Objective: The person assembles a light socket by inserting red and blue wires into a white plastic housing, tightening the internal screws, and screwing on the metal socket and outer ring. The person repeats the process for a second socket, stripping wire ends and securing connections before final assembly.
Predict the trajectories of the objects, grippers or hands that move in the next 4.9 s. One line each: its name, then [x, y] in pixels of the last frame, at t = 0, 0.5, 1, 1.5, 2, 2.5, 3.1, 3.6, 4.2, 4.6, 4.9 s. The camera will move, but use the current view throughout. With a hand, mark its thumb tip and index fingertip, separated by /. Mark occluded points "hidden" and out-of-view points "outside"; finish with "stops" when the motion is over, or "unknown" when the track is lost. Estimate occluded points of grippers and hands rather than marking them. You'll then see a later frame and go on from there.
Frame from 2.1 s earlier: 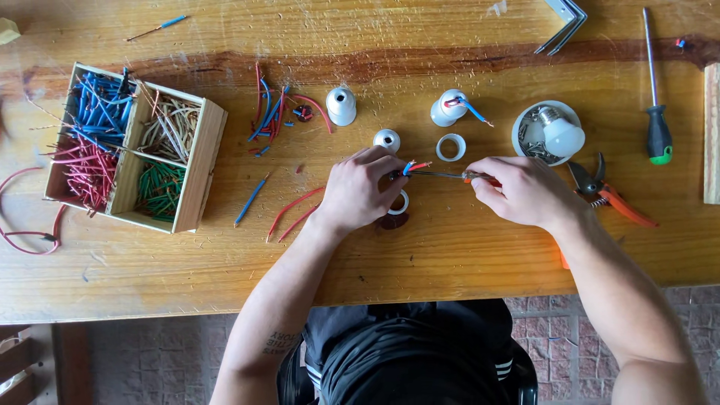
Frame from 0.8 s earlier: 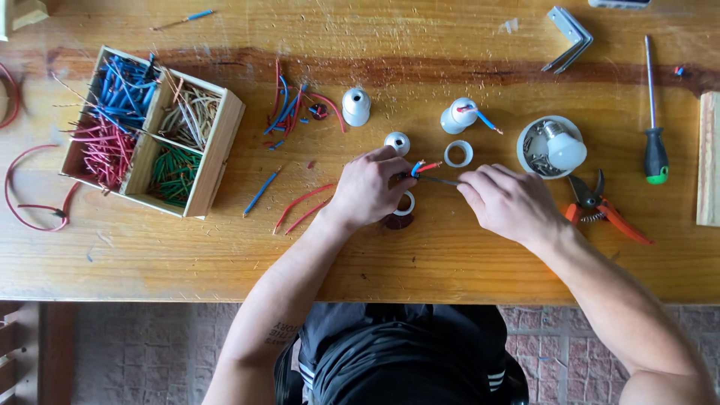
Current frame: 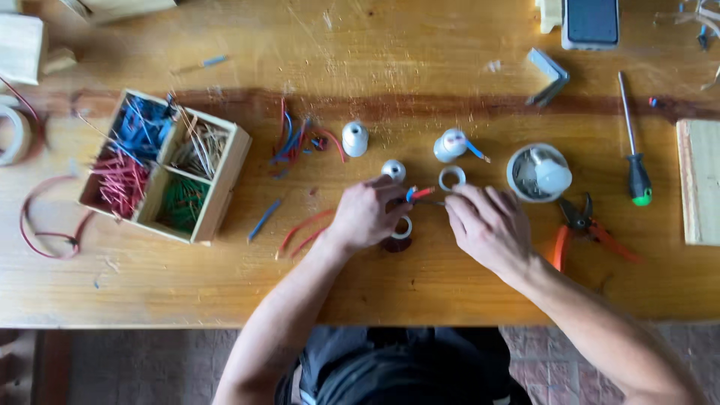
small red-handled screwdriver: [442, 204] [441, 205] [437, 203] [431, 203] [441, 209] [452, 217] stops
short blue wire: [409, 195] [409, 193] [408, 193] [405, 196] [407, 195] [440, 179] [454, 184] [447, 191] [445, 186] [441, 195] [451, 189]
left hand: [409, 207]/[407, 198] [408, 205]/[406, 197] [407, 205]/[406, 197] [407, 205]/[404, 197] [408, 204]/[405, 195] [409, 205]/[408, 197] [398, 206]/[407, 183] [398, 196]/[404, 181] [398, 196]/[400, 198] [391, 197]/[390, 209] [373, 187]/[382, 199]
right hand: [449, 207]/[445, 203] [453, 205]/[449, 202] [446, 203]/[442, 203] [441, 202]/[443, 209] [427, 217]/[427, 200] [428, 186]/[430, 178] [468, 180]/[478, 177] [452, 186]/[465, 186] [458, 182]/[460, 181] [451, 195]/[453, 191] [463, 185]/[467, 183]

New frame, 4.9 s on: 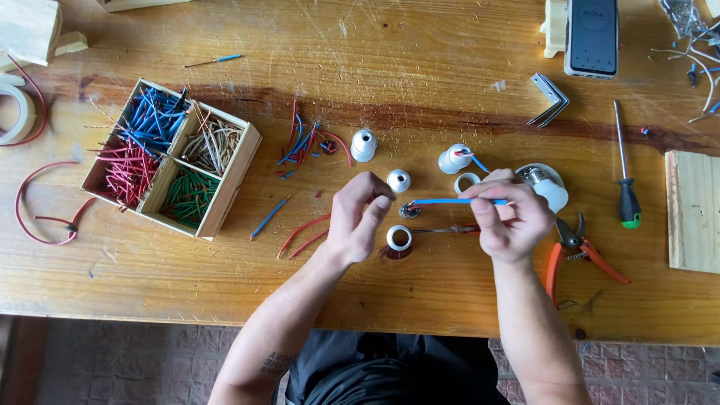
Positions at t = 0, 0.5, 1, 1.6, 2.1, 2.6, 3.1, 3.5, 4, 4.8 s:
short blue wire: [459, 201] [455, 198] [454, 196] [450, 201] [458, 202] [467, 204] [463, 206] [462, 208] [392, 234] [258, 209]
left hand: [383, 195]/[390, 207] [409, 208]/[412, 199] [408, 202]/[411, 197] [404, 198]/[408, 200] [409, 207]/[411, 211] [409, 209]/[410, 210] [418, 215]/[414, 197] [416, 212]/[413, 211] [351, 254]/[359, 249] [366, 225]/[366, 214]
right hand: [471, 199]/[475, 197] [469, 191]/[476, 191] [463, 189]/[470, 191] [441, 200]/[439, 194] [447, 202]/[447, 191] [457, 197]/[462, 204] [450, 200]/[457, 207] [453, 203]/[456, 209] [391, 277]/[390, 246] [458, 234]/[456, 218]

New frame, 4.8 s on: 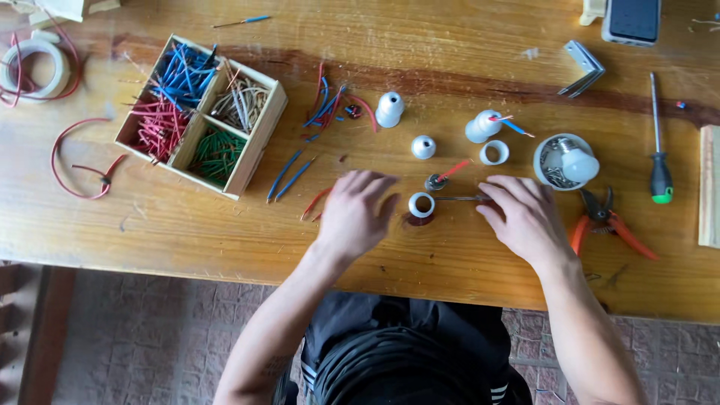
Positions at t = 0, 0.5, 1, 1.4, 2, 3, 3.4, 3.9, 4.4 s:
small red-handled screwdriver: [477, 199] [496, 191] [487, 165] [491, 160] [501, 154] [489, 156] [492, 155] [535, 137] [535, 137]
short red wire: [453, 170] [430, 162] [424, 169] [434, 172] [432, 175] [433, 173] [431, 171] [429, 171] [447, 132]
metal socket insert: [434, 182] [423, 169] [422, 170] [427, 175] stops
left hand: [391, 189]/[392, 178] [437, 183]/[436, 158] [429, 180]/[428, 162] [435, 182]/[435, 169] [437, 183]/[433, 173] [437, 183]/[434, 175] [438, 183]/[433, 175] [438, 184]/[435, 172] [436, 184]/[428, 173]
right hand: [483, 204]/[482, 187] [490, 205]/[486, 192] [486, 186]/[481, 181] [486, 188]/[477, 184] [479, 194]/[476, 179] [469, 185]/[465, 179] [465, 181]/[464, 182] [459, 179]/[462, 166] [432, 154]/[428, 152]

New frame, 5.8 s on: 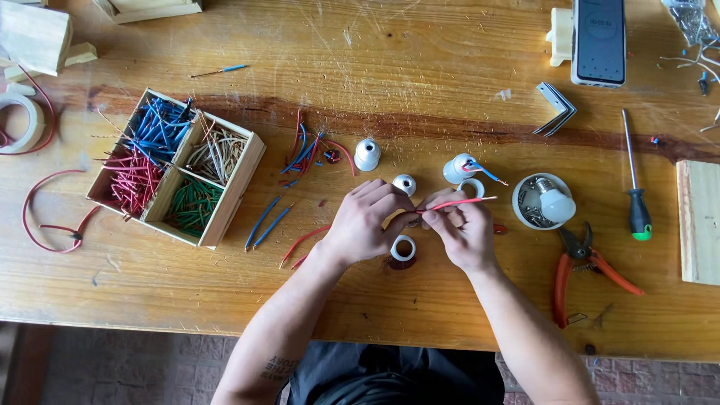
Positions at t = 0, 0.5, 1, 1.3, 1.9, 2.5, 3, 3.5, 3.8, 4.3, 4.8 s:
short red wire: [454, 202] [459, 207] [461, 202] [460, 202] [422, 234] [417, 227] [421, 227] [425, 206] [347, 212] [327, 225] [308, 248]
left hand: [415, 214]/[410, 209] [416, 210]/[412, 208] [411, 213]/[414, 206] [416, 213]/[416, 210] [417, 217]/[423, 214] [405, 203]/[409, 206] [405, 202]/[412, 198] [384, 186]/[384, 179] [354, 225]/[355, 223] [335, 234]/[323, 225] [380, 222]/[386, 205]
right hand: [426, 210]/[425, 208] [437, 211]/[435, 211] [445, 208]/[440, 210] [436, 209]/[433, 209] [414, 237]/[417, 256] [415, 235]/[414, 253] [419, 234]/[416, 250] [413, 227]/[404, 242] [394, 239]/[384, 245] [435, 204]/[430, 212] [420, 226]/[416, 208]

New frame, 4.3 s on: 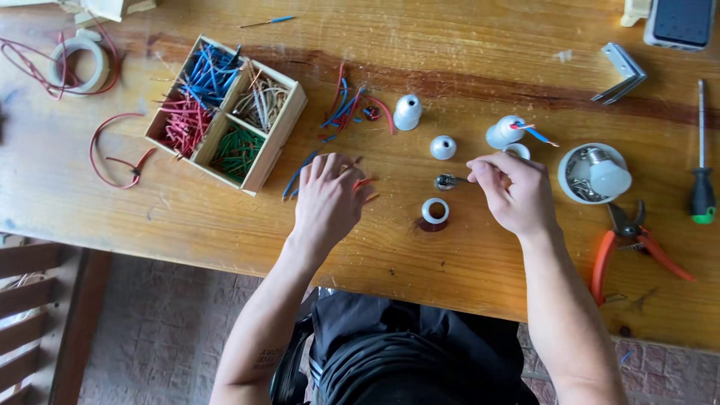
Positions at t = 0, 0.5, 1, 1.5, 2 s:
short red wire: [362, 183] [342, 204] [342, 204] [342, 204] hidden
metal socket insert: [446, 182] [455, 175] [464, 171] [473, 160] [479, 154]
left hand: [370, 190]/[359, 181] [415, 182]/[423, 166] [447, 172]/[434, 160] [450, 155]/[438, 138] [441, 146]/[443, 133]
right hand: [476, 164]/[470, 172] [457, 188]/[455, 169] [463, 180]/[468, 161] [469, 171]/[470, 151] [474, 169]/[481, 137]

